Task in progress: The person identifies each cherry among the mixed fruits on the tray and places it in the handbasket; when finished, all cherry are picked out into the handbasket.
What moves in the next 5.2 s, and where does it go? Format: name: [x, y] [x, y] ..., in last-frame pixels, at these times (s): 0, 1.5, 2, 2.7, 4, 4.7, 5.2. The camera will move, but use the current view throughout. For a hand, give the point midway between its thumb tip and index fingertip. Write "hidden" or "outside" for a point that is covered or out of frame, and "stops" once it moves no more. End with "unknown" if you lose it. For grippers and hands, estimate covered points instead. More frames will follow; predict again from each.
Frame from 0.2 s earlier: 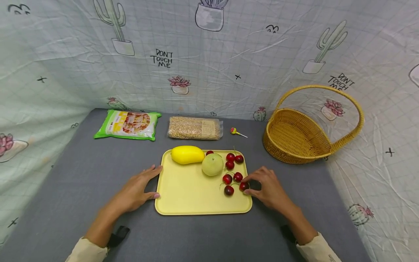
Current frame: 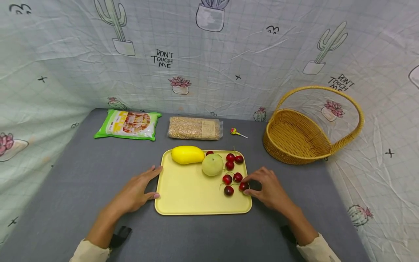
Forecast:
dark red cherry: [244, 186] [265, 152] [273, 140] [280, 132] [278, 134] stops
right hand: [242, 189] [266, 153] [274, 141] [281, 131] [278, 133] [282, 131] [280, 129]

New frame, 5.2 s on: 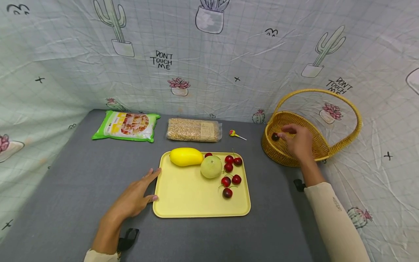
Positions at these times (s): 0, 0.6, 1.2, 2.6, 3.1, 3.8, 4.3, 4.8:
red cherry: [238, 162] [238, 162] [238, 162] [238, 161] [239, 156] [246, 150] [256, 144] [266, 140]
right hand: [279, 131] [264, 143] [246, 156] [236, 162] [237, 159] [244, 152] [254, 145] [265, 140]

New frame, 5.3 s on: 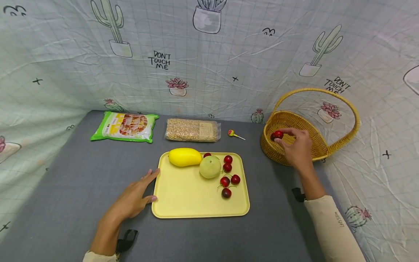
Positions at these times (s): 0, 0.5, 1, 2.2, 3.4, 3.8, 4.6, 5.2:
right hand: [277, 135] [284, 134] [285, 133] [283, 138] [284, 132] [275, 137] [253, 158] [238, 177]

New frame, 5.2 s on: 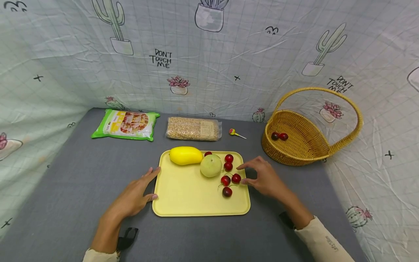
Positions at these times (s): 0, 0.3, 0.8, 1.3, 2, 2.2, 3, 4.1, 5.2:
red cherry: [236, 178] [236, 178] [237, 177] [241, 171] [249, 158] [253, 154] [272, 145] [293, 138] [295, 135]
right hand: [238, 176] [234, 180] [235, 179] [238, 174] [247, 161] [251, 156] [271, 146] [292, 138] [296, 134]

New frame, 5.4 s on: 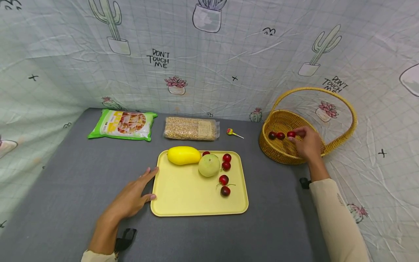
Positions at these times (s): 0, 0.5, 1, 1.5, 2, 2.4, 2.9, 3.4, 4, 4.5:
right hand: [291, 134] [291, 135] [289, 136] [288, 137] [289, 135] [287, 128] [268, 129] [246, 144] [231, 157] [226, 160]

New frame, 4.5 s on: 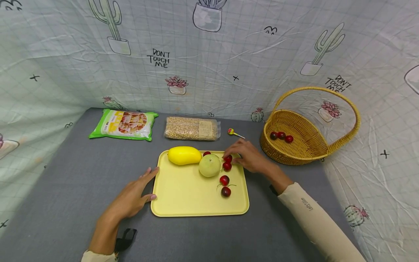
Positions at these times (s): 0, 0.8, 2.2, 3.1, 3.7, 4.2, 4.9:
red cherry: [228, 159] [232, 157] [255, 140] [277, 134] [287, 135] [288, 138] [285, 140]
right hand: [227, 160] [231, 158] [253, 141] [275, 134] [285, 135] [286, 137] [284, 140]

